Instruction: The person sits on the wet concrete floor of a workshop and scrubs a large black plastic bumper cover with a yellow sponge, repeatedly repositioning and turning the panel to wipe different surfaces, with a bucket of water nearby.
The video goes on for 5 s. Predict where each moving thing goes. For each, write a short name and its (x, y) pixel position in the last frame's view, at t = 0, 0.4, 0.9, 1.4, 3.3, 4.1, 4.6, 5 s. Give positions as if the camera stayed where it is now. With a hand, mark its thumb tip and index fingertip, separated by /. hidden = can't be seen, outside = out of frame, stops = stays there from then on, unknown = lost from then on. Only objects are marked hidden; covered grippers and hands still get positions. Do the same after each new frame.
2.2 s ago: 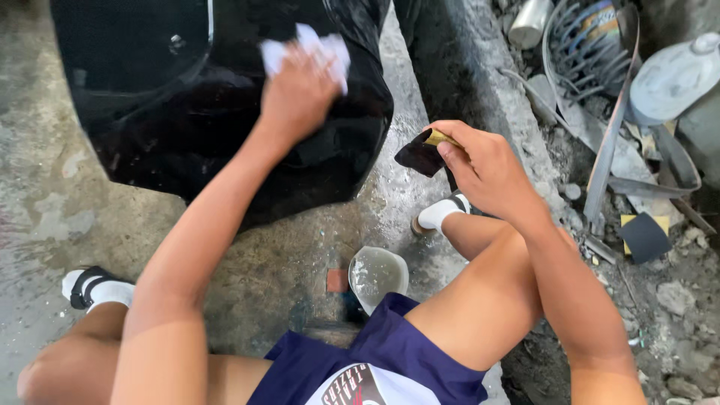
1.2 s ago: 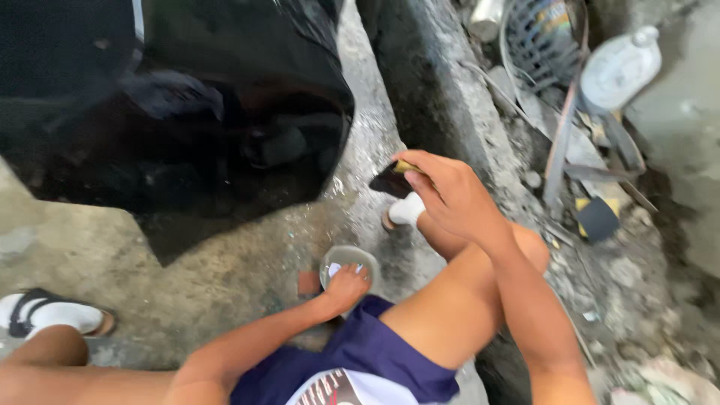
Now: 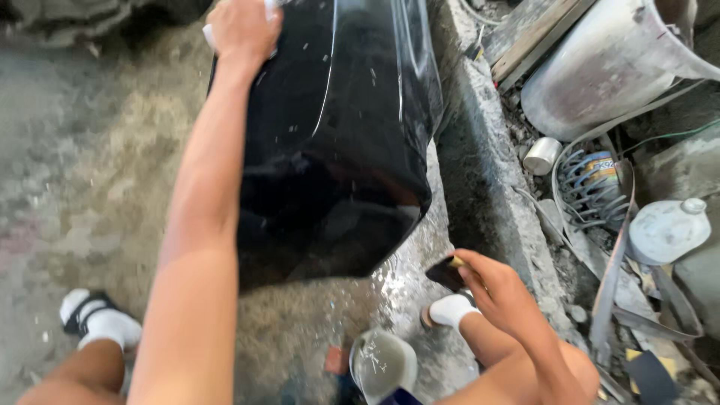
white cloth rag: hidden (237, 102) (370, 338) hidden hidden hidden (387, 372) (266, 244)
yellow and black sanding sponge: (448, 271) (457, 268) (454, 287) (470, 287) (456, 289) (457, 289) (465, 284) (342, 258)
right hand: (463, 270)/(455, 252) (474, 271)/(464, 251) (471, 287)/(461, 267) (487, 285)/(477, 265) (473, 286)/(462, 267) (470, 288)/(461, 268) (473, 282)/(464, 263) (342, 260)/(334, 249)

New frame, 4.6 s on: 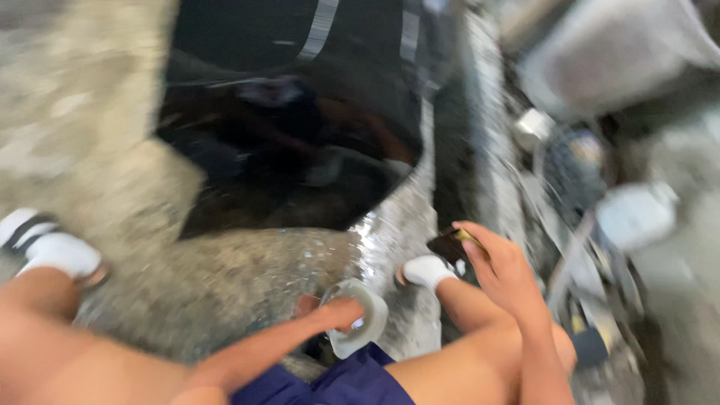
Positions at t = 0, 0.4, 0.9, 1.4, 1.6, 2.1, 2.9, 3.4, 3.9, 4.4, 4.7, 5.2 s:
black plastic bumper cover: (298, 84) (298, 84) (298, 84) (298, 84) (298, 84) (298, 84) (298, 84) (295, 80) (291, 62) (298, 30) (291, 5) (291, 13)
white cloth rag: (357, 323) (264, 169) (255, 174) (260, 184) (341, 277) (348, 293) (358, 317) stops
yellow and black sanding sponge: (451, 244) (326, 207) (331, 215) (335, 223) (337, 225) (365, 326) (371, 263) (408, 94) outside (268, 7) outside (237, 20)
left hand: (353, 324)/(361, 320) (264, 173)/(247, 175) (231, 174)/(226, 174) (249, 206)/(251, 201) (332, 276)/(333, 270) (316, 277)/(326, 268) (175, 107)/(153, 82) (189, 113)/(172, 93) (192, 107)/(185, 96) (202, 116)/(200, 112) (206, 114)/(201, 110) (200, 109)/(198, 109)
right hand: (459, 242)/(453, 223) (325, 209)/(318, 196) (200, 199)/(200, 188) (240, 206)/(243, 196) (331, 227)/(331, 215) (352, 319)/(346, 312) (364, 263)/(367, 249) (438, 84)/(426, 71) (319, 26)/outside (267, 36)/outside (240, 26)/outside (232, 69)/(218, 9)

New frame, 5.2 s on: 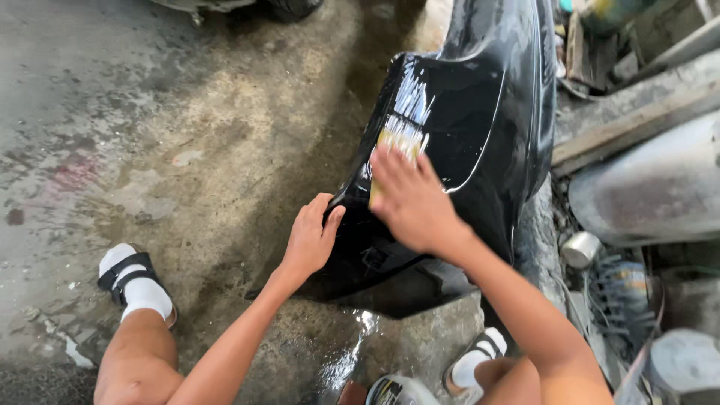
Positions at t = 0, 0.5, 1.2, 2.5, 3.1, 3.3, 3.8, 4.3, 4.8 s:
black plastic bumper cover: (444, 158) (432, 165) (436, 186) (473, 165) (467, 171) (465, 174) (464, 179) (465, 174) (473, 183)
yellow and black sanding sponge: (396, 152) (432, 59) (445, 99) (484, 88) (497, 102) (481, 175) (500, 108) (498, 252) (485, 246)
left hand: (340, 207)/(333, 204) (340, 206)/(334, 203) (337, 211)/(330, 207) (369, 179)/(367, 142) (369, 178)/(366, 144) (372, 177)/(368, 144) (367, 175)/(365, 143) (366, 177)/(362, 148) (366, 174)/(358, 147)
right hand: (381, 185)/(383, 141) (403, 57)/(426, 36) (410, 108)/(433, 80) (478, 87)/(503, 66) (498, 100)/(516, 85) (484, 177)/(499, 154) (495, 108)/(514, 95) (484, 242)/(511, 233) (491, 245)/(503, 232)

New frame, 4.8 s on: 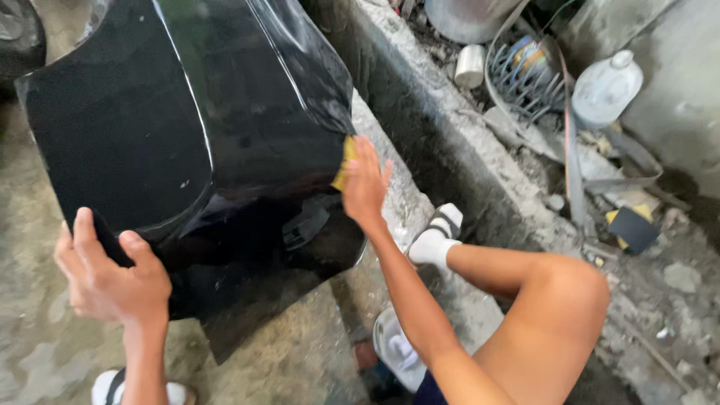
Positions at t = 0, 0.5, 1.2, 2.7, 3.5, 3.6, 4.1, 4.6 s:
black plastic bumper cover: (202, 163) (200, 170) (190, 169) (199, 175) (173, 199) (167, 193) (161, 178) (167, 181)
yellow and black sanding sponge: (347, 163) (286, 156) (277, 119) (296, 163) (269, 141) (247, 141) (197, 259) (210, 291)
left hand: (125, 232)/(85, 215) (126, 236)/(90, 219) (132, 232)/(95, 217) (131, 223)/(87, 203) (112, 224)/(87, 199) (95, 227)/(79, 200) (105, 227)/(126, 205) (121, 233)/(129, 208)
right hand: (348, 159)/(354, 135) (297, 180)/(306, 143) (277, 123)/(287, 89) (280, 201)/(298, 161) (253, 193)/(260, 153) (218, 208)/(226, 169) (229, 265)/(195, 269) (242, 286)/(206, 295)

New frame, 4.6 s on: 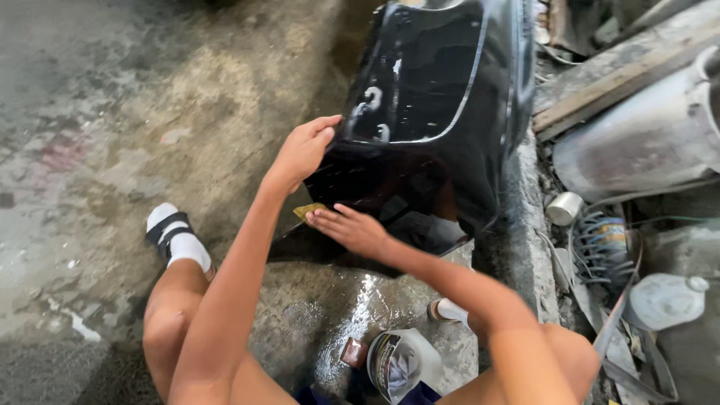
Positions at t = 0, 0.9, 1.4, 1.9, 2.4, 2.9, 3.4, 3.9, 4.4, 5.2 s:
yellow and black sanding sponge: (312, 213) (360, 128) (318, 155) (339, 136) (301, 199) (341, 147) (330, 192) (367, 206) (363, 219) (376, 174)
left hand: (331, 130)/(341, 119) (311, 107)/(326, 115) (302, 109)/(318, 110) (291, 109)/(297, 112) (285, 118)/(293, 115) (304, 115)/(315, 115) (315, 121)/(322, 114) (369, 209)/(369, 191) (349, 192)/(350, 183) (403, 182)/(410, 158)
right hand: (331, 228)/(310, 212) (348, 165)/(357, 131) (337, 159)/(324, 141) (350, 136)/(345, 125) (317, 189)/(303, 174) (359, 148)/(352, 136) (350, 198)/(340, 186) (381, 221)/(378, 214) (376, 216)/(380, 196) (440, 109)/(454, 82)

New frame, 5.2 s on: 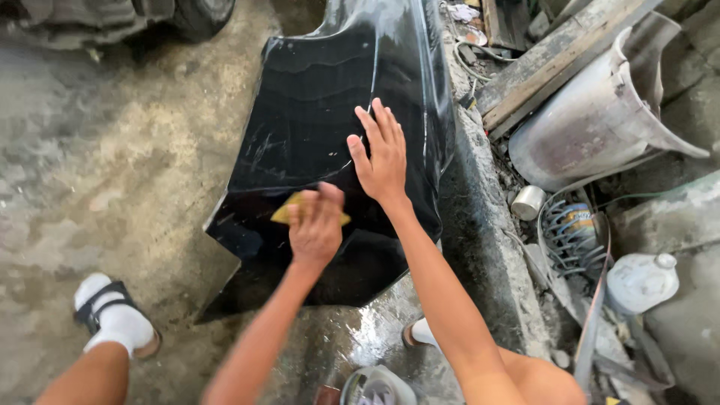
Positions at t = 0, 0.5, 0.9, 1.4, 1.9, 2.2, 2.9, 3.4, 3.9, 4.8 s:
yellow and black sanding sponge: (304, 210) (309, 222) (330, 213) (302, 260) (341, 209) (263, 262) (227, 249) (295, 212) (336, 235) (338, 236)
left hand: (335, 213)/(335, 188) (322, 242)/(331, 218) (329, 240)/(347, 216) (306, 275)/(332, 257) (353, 236)/(364, 214) (305, 261)/(293, 243) (293, 241)/(253, 223) (312, 244)/(319, 209) (366, 252)/(362, 224) (260, 186)/(249, 158)
right hand: (351, 135)/(361, 106) (349, 139)/(359, 110) (346, 139)/(357, 110) (344, 138)/(355, 108) (344, 144)/(355, 114) (346, 144)/(357, 114) (349, 145)/(360, 115) (348, 144)/(358, 115) (349, 140)/(358, 112) (323, 234)/(335, 236)

